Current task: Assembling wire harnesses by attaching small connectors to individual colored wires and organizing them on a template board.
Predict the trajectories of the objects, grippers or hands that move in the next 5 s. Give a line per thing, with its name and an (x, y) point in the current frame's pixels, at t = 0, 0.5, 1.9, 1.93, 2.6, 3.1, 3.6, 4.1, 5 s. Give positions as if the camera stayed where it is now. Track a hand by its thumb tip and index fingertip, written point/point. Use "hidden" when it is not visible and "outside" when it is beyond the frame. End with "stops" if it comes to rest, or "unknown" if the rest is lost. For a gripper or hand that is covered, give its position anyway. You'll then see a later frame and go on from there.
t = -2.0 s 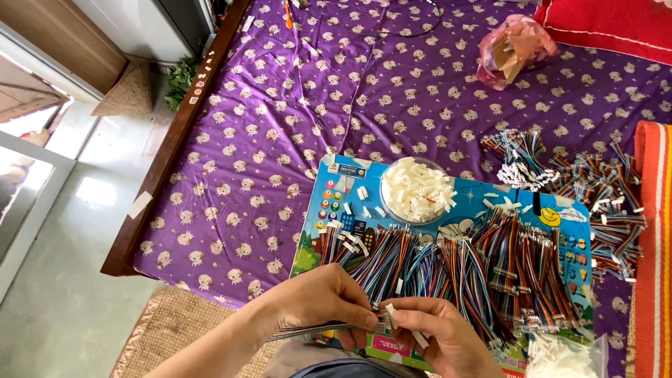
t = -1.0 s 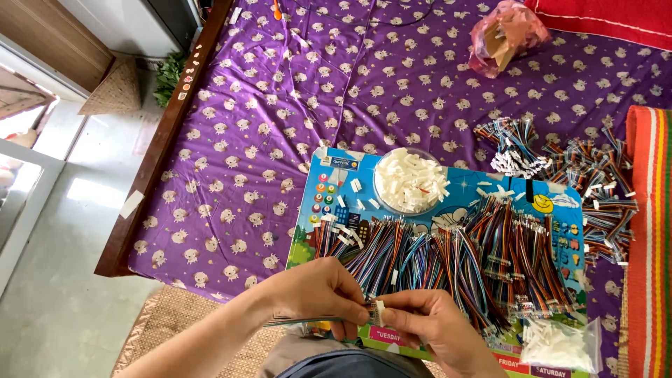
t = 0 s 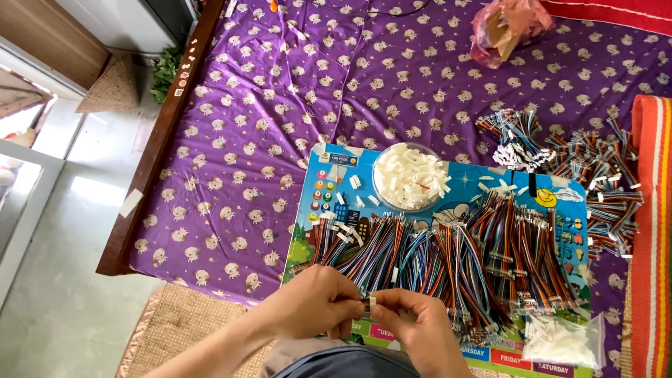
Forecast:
multicolored wire bundle: (359, 307) (361, 295) (387, 272) (386, 269) (376, 260) (362, 313) (362, 324) (358, 323) (378, 314)
left hand: (363, 309)/(349, 330) (362, 299)/(348, 311) (382, 310)/(376, 292) (382, 304)/(372, 286) (391, 280)/(397, 293) (401, 283)/(383, 302) (397, 302)/(392, 311) (395, 301)/(392, 307) (385, 321)/(382, 335)
right hand: (371, 311)/(368, 300) (378, 297)/(371, 287) (390, 307)/(395, 328) (391, 311)/(397, 328) (382, 321)/(372, 341) (407, 273)/(386, 289) (413, 269)/(409, 307) (407, 268)/(393, 292) (393, 292)/(388, 282)

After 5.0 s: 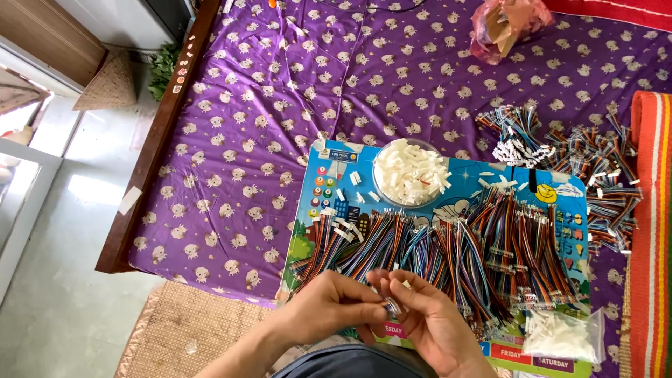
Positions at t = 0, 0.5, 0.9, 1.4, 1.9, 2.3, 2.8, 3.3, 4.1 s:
multicolored wire bundle: (380, 307) (382, 306) (384, 315) (327, 320) (324, 318) (317, 315) (316, 314) (318, 317) (366, 302)
left hand: (388, 313)/(385, 326) (387, 312)/(391, 322) (389, 324)/(393, 329) (379, 321)/(375, 334) (378, 318)/(373, 331) (375, 318)/(366, 330) (372, 320)/(363, 330) (374, 319)/(363, 329) (370, 311)/(353, 331)
right hand: (395, 285)/(390, 275) (394, 294)/(384, 290) (396, 305)/(381, 299) (402, 308)/(394, 303) (401, 310)/(392, 302) (394, 313)/(384, 301) (392, 315)/(382, 305) (388, 314)/(383, 307) (376, 311)/(373, 305)

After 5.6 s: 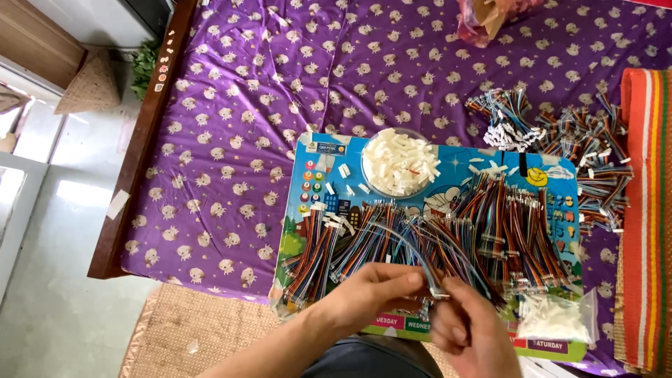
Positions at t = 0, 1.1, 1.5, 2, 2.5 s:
multicolored wire bundle: (415, 250) (335, 178) hidden hidden hidden
multicolored wire bundle: hidden hidden hidden (375, 219) (385, 232)
left hand: (419, 279)/(435, 278) (349, 203)/(365, 197) (345, 185)/(353, 190) (373, 192)/(368, 188) (395, 266)/(400, 274)
right hand: (451, 281)/(424, 283) (398, 302)/(393, 317) (415, 283)/(400, 282) (373, 268)/(352, 263) (383, 276)/(382, 295)

